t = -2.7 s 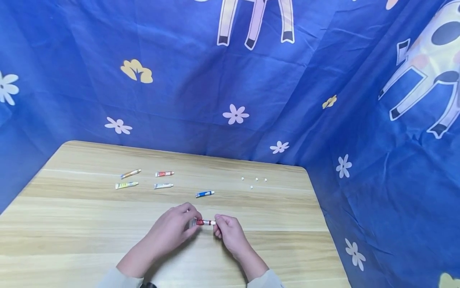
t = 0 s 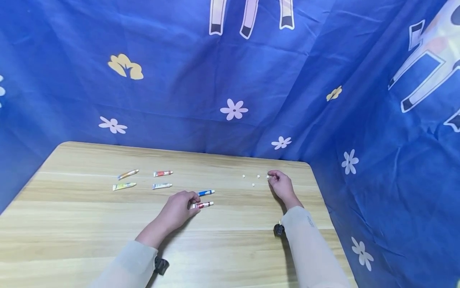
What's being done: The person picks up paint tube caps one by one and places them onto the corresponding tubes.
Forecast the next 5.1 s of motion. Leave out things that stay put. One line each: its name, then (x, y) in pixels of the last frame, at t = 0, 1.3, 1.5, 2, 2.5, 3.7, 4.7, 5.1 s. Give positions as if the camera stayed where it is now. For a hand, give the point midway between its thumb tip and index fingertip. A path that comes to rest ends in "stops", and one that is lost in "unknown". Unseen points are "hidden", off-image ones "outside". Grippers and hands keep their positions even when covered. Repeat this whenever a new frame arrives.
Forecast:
yellow paint tube: (124, 186) (124, 186) (124, 186) (126, 187) (126, 187) (134, 193) (147, 196) (155, 206)
small white cap: (268, 177) (267, 177) (267, 177) (267, 177) (267, 177) (275, 174) (280, 180) (277, 186)
left hand: (187, 208) (131, 181) (115, 180) (110, 186) (110, 188) (119, 196) (134, 200) (141, 210)
right hand: (257, 176) (254, 177) (254, 177) (255, 177) (255, 177) (262, 173) (267, 179) (263, 184)

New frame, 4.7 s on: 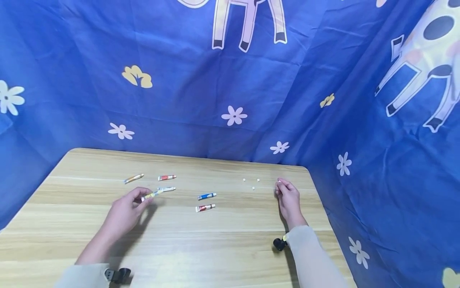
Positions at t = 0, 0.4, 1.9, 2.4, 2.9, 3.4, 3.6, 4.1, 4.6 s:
yellow paint tube: (151, 195) (159, 205) (191, 217) (195, 219) stops
small white cap: (278, 181) (275, 187) (214, 212) (208, 217) (208, 217) (209, 218) stops
left hand: (139, 198) (146, 207) (177, 220) (180, 223) stops
right hand: (266, 181) (262, 186) (201, 213) (194, 219) (194, 218) (196, 220) (196, 220) (200, 214) (196, 223)

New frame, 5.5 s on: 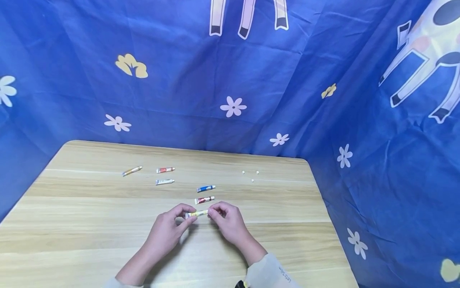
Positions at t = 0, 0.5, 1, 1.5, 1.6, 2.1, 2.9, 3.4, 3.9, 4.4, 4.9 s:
left hand: (184, 216) (186, 216) (189, 214) (189, 214) (189, 215) (189, 216) (189, 214) (170, 198) (144, 180) (147, 182) (151, 183)
right hand: (195, 213) (197, 214) (201, 211) (223, 193) (229, 188) (245, 179) (242, 180) stops

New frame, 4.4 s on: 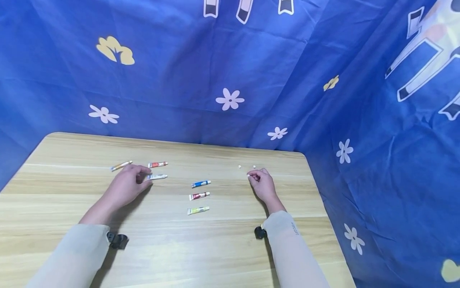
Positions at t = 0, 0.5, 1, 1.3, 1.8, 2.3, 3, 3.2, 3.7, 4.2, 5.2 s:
white paint tube: (157, 177) (158, 177) (157, 177) (158, 178) (157, 179) (154, 180) (156, 183) (160, 186) (171, 191) (181, 192) (197, 197)
small white cap: (249, 175) (249, 175) (249, 176) (251, 175) (259, 171) (264, 171) (266, 172) (264, 173) (254, 178) (237, 184) (210, 195)
left hand: (137, 178) (142, 179) (141, 180) (141, 181) (141, 182) (139, 183) (141, 186) (144, 188) (156, 196) (165, 197) (180, 199)
right hand: (236, 176) (236, 176) (236, 176) (238, 174) (245, 171) (251, 170) (251, 171) (250, 172) (240, 178) (222, 185) (197, 196)

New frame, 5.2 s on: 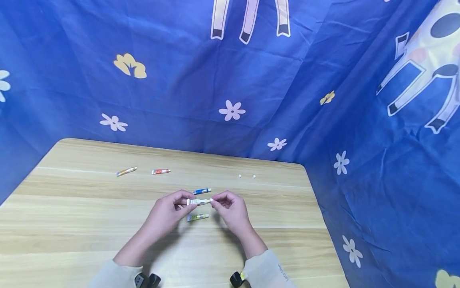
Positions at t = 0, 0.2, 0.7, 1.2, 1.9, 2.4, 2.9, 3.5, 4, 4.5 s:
white paint tube: (198, 202) (199, 201) (198, 203) (199, 204) (199, 204) (199, 204) (199, 204) (198, 205) (198, 207) (197, 213)
small white cap: (211, 200) (210, 201) (210, 203) (211, 204) (212, 205) (210, 204) (209, 204) (209, 204) (209, 207) (208, 210)
left hand: (183, 203) (183, 204) (183, 205) (185, 206) (185, 206) (183, 205) (183, 206) (184, 207) (185, 210) (182, 217)
right hand: (198, 201) (197, 203) (197, 204) (197, 205) (200, 205) (197, 205) (197, 205) (197, 206) (197, 208) (196, 211)

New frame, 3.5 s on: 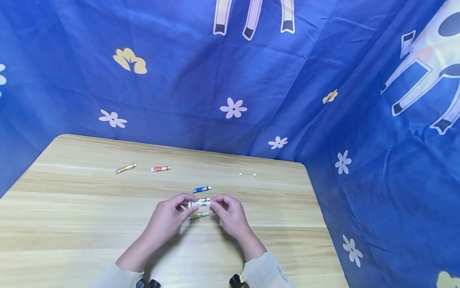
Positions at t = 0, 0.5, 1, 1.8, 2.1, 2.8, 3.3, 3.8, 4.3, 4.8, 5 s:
white paint tube: (199, 204) (199, 206) (197, 212) (197, 226) stops
small white cap: (210, 203) (210, 205) (208, 209) (208, 226) stops
left hand: (184, 205) (185, 208) (183, 216) (182, 229) (181, 231) (181, 232) (182, 231) (183, 224) (156, 200) (139, 178) (140, 173)
right hand: (197, 205) (197, 207) (196, 209) (224, 190) (236, 184) (247, 177) (245, 176) stops

